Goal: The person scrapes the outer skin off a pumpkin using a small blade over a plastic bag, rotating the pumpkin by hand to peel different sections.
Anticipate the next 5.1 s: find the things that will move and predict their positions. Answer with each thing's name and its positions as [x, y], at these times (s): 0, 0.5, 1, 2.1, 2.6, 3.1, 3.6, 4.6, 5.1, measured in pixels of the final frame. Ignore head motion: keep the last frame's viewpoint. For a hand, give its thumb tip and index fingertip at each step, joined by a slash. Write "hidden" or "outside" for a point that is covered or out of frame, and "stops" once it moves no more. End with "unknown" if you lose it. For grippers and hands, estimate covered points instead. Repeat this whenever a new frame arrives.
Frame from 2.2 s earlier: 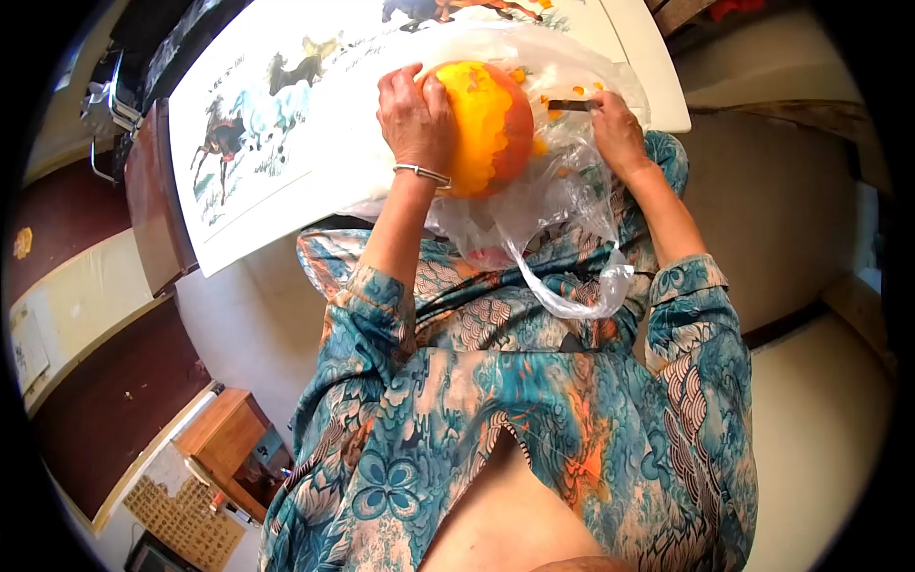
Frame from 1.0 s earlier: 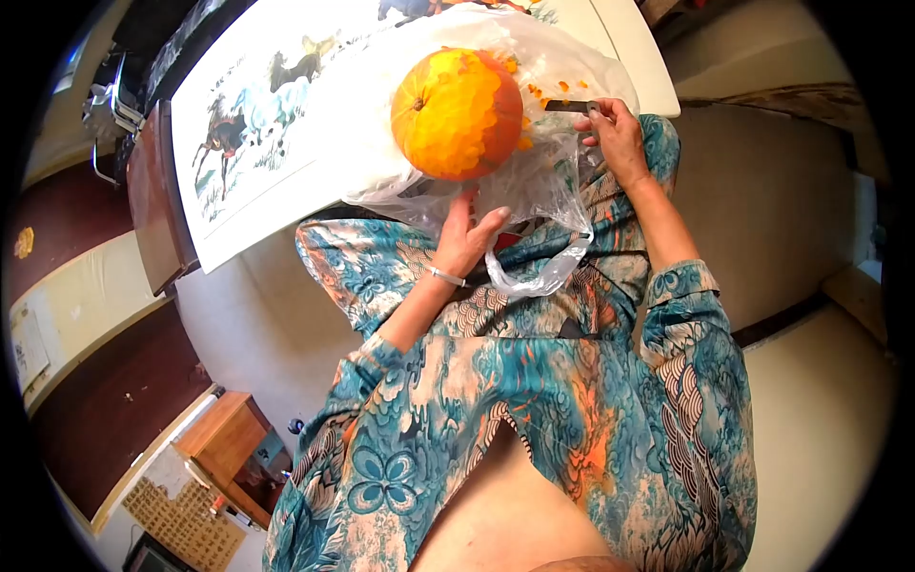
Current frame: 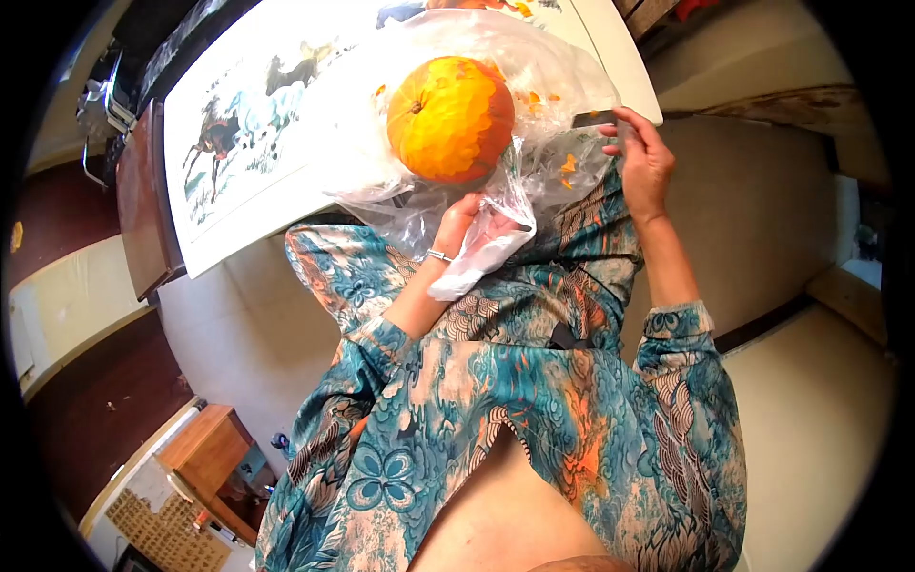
small metal peeling blade: [598, 119] [610, 158] [546, 91] [623, 50] [529, 66] [636, 7] [640, 12] outside hidden
translucent plastic bag: [503, 140] [501, 130] [472, 125] [515, 117] [512, 120] [523, 121] [527, 128] [535, 140] [522, 145]
left hand: [480, 193]/[513, 189] [477, 178]/[495, 166] [501, 197]/[531, 198] [595, 167]/[604, 162] [600, 176]/[612, 179] [587, 195]/[591, 176] [572, 160]/[558, 111] [488, 197]/[505, 146] [406, 248]/[395, 232]
right hand: [626, 125]/[614, 106] [593, 162]/[622, 142] [530, 124]/[565, 82] [637, 77]/[656, 30] [565, 80]/[535, 50] [626, 11]/outside [646, 29]/[642, 0] outside outside

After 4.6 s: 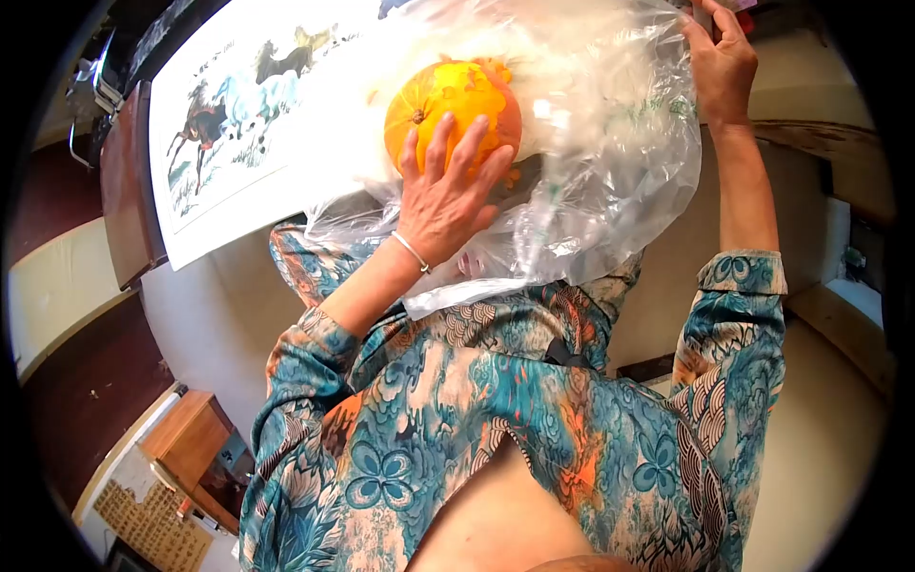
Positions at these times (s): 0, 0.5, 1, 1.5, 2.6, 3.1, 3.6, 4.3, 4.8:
partly peeled orange pumpkin: [453, 122] [452, 127] [459, 134] [465, 109] [417, 51] [417, 51] [419, 56] [419, 76] [420, 86]
small metal peeling blade: [692, 11] hidden hidden hidden outside [527, 88] [512, 80] [547, 75] [517, 88]
translucent plastic bag: [536, 150] [525, 159] [518, 157] [510, 129] [444, 107] [467, 118] [490, 112] [485, 98] [482, 96]
left hand: [485, 204]/[507, 157] [399, 249]/[389, 234] [369, 216]/[377, 214] [413, 166]/[426, 149] [238, 138]/[259, 114] [277, 160]/[290, 153] [432, 71]/[452, 22] [399, 9]/[399, 14] [431, 24]/[440, 2]
right hand: [693, 24]/outside outside outside outside outside [537, 74]/[514, 74] [541, 70]/[505, 48] [560, 85]/[553, 67] [529, 85]/[519, 74]

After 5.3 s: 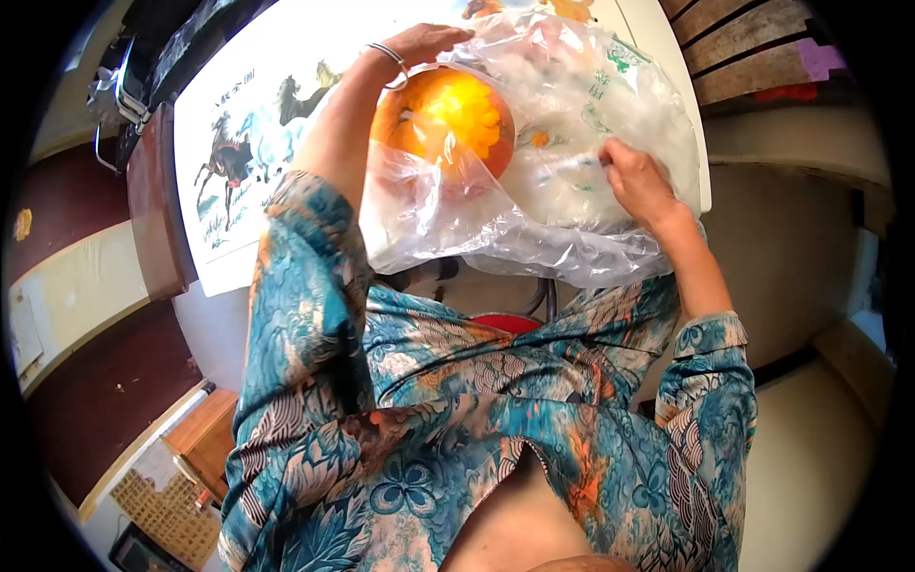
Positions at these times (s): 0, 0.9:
small metal peeling blade: [602, 160] [563, 134]
left hand: [468, 35]/[475, 34] [515, 124]/[520, 111]
right hand: [615, 162]/[608, 157] [588, 152]/[595, 136]

